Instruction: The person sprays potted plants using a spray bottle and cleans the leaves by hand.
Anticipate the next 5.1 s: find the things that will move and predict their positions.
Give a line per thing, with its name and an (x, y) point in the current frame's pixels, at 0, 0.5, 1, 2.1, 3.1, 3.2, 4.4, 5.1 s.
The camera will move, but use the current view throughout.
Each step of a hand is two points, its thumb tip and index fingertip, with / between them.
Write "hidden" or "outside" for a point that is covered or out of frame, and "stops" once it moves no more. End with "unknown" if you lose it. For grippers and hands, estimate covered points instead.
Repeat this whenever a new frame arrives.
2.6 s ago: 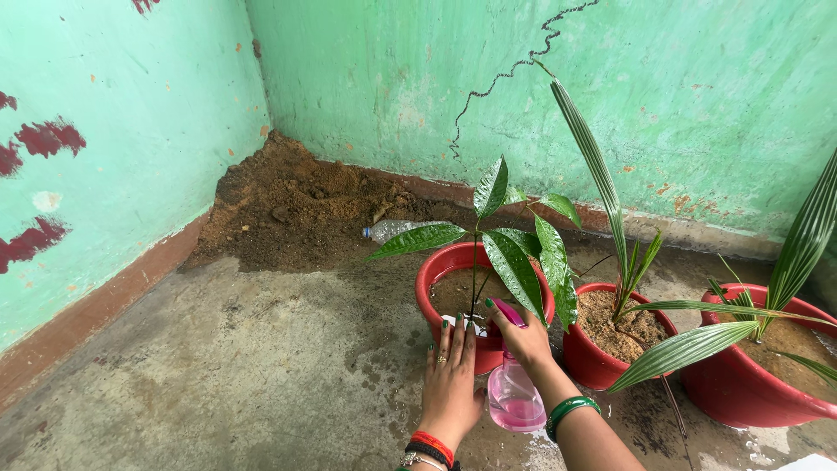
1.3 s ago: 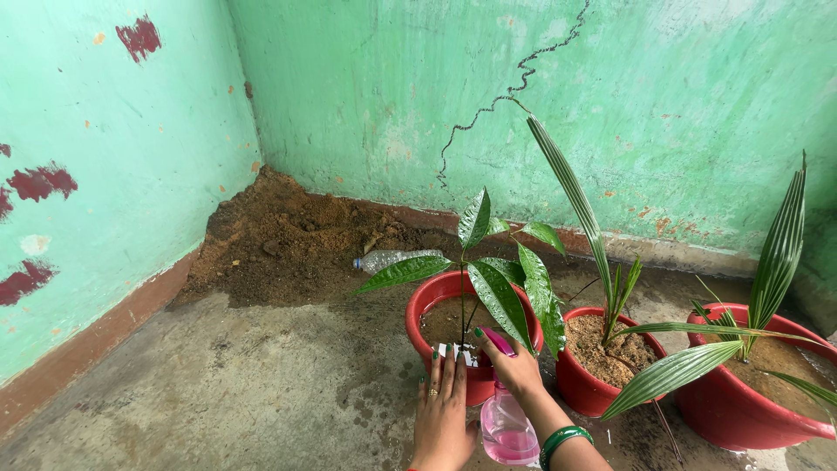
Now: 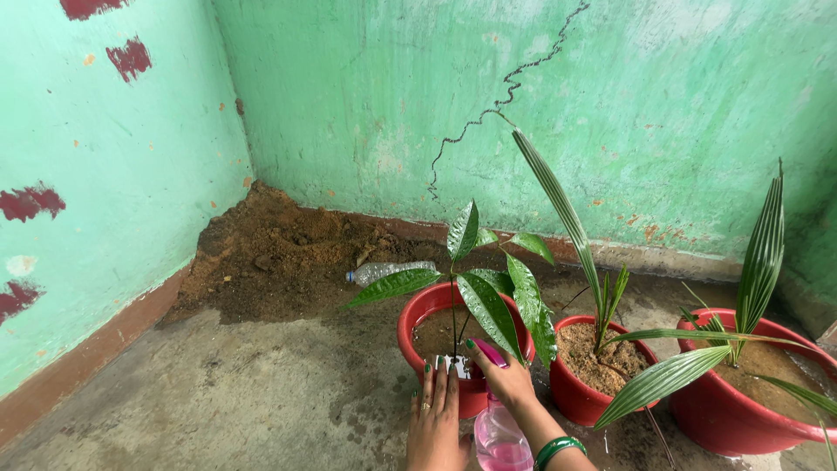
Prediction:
pink spray bottle: (501, 429) (503, 430) (504, 425) (504, 427) (503, 424) (503, 425) (501, 427) (524, 449)
right hand: (474, 347)/(489, 344) (479, 350)/(492, 354) (478, 348)/(484, 354) (479, 349)/(484, 356) (480, 348)/(483, 358) (480, 348)/(481, 358) (481, 347)/(479, 361) (521, 384)/(531, 371)

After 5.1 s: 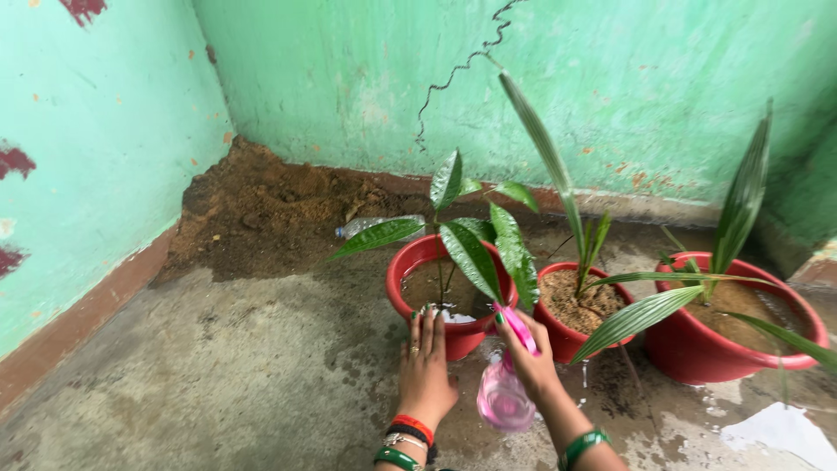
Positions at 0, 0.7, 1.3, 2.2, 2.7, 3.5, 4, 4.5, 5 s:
pink spray bottle: (506, 385) (605, 433) (633, 424) (694, 434) (716, 457) (709, 455) (727, 449) (745, 444) (767, 437)
left hand: (452, 377)/(437, 312) (452, 383)/(439, 315) (447, 378)/(432, 313) (507, 366)/(478, 316) (598, 342)/(585, 340) (626, 384)/(623, 380) (617, 381)/(611, 376) unknown
right hand: (505, 327)/(516, 316) (589, 403)/(573, 402) (614, 406)/(600, 406) (674, 409)/(660, 414) (698, 427)/(692, 425) (688, 431)/(684, 431) unknown

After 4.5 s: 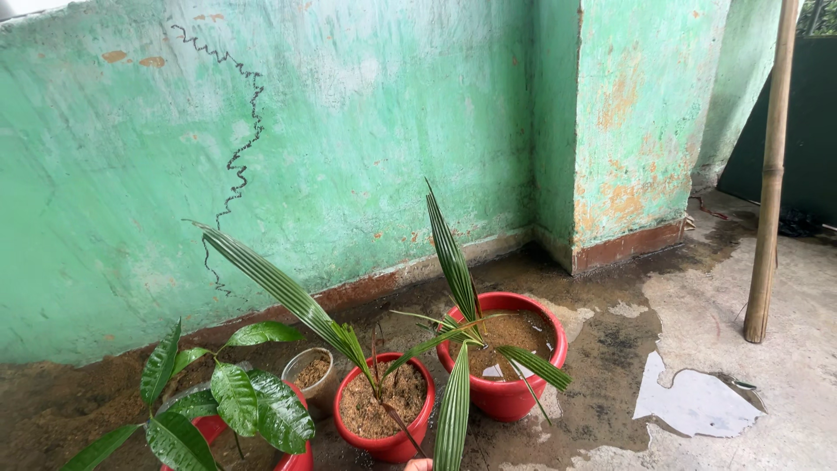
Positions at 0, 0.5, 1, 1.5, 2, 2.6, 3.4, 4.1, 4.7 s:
pink spray bottle: outside outside (533, 459) (534, 457) (531, 458) (529, 458) outside outside (504, 466)
right hand: (489, 454)/(490, 453) (506, 415)/(511, 427) (518, 400)/(525, 406) (518, 400)/(525, 404) (513, 400)/(523, 406) (512, 402)/(516, 408) (478, 469)/(482, 449) (474, 465)/(476, 450) (483, 433)/(487, 435)

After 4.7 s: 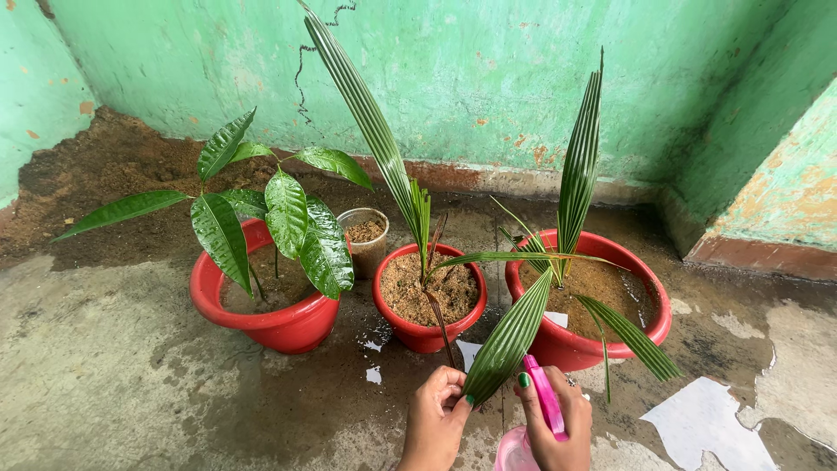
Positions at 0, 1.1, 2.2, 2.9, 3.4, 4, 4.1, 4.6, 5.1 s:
pink spray bottle: (531, 421) (533, 421) (518, 437) (520, 434) (528, 427) (535, 424) (536, 424) (522, 428) (504, 435)
left hand: (471, 400)/(472, 387) (468, 412)/(471, 398) (460, 379)/(460, 367) (463, 388)/(463, 376) (464, 392)/(464, 381) (462, 397)/(464, 385) (461, 397)/(464, 385) (455, 391)/(462, 377) (439, 362)/(452, 357)
right hand: (522, 377)/(523, 381) (522, 372)/(531, 372) (494, 399)/(507, 384) (497, 393)/(508, 386) (511, 378)/(521, 382) (529, 367)/(536, 369) (531, 365)/(538, 370) (502, 381)/(514, 382) (475, 408)/(491, 379)

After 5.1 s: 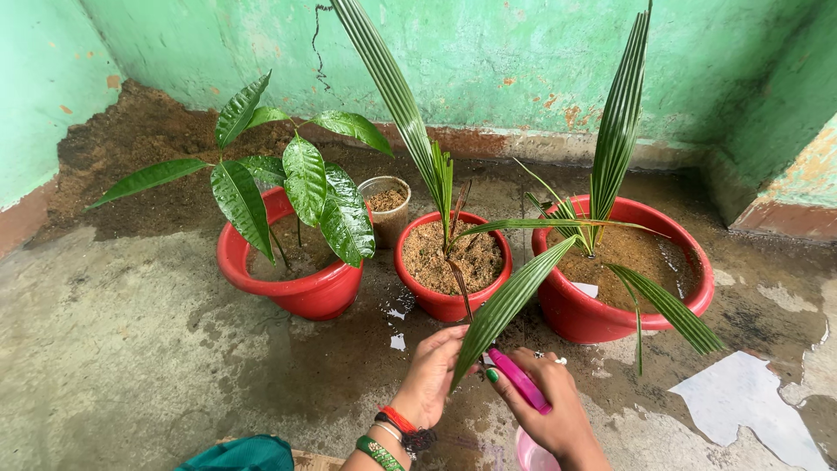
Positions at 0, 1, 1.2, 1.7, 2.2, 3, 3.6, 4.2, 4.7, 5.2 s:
pink spray bottle: (528, 413) (529, 426) (494, 445) (434, 431) (407, 466) (265, 461) (239, 412) (209, 373) (211, 380) (240, 386)
left hand: (461, 337)/(475, 333) (440, 346)/(450, 345) (429, 347)/(439, 350) (414, 351)/(422, 353) (408, 348)/(414, 352) (226, 246)/(234, 241) (199, 274)/(203, 264) (199, 281)/(202, 270) stops
right hand: (498, 385)/(515, 356) (526, 383)/(528, 371) (487, 392)/(479, 377) (424, 324)/(448, 330) (406, 355)/(426, 368) (251, 364)/(278, 331) (231, 339)/(253, 309) (202, 288)/(232, 258) (204, 297)/(233, 266) (232, 309)/(268, 281)

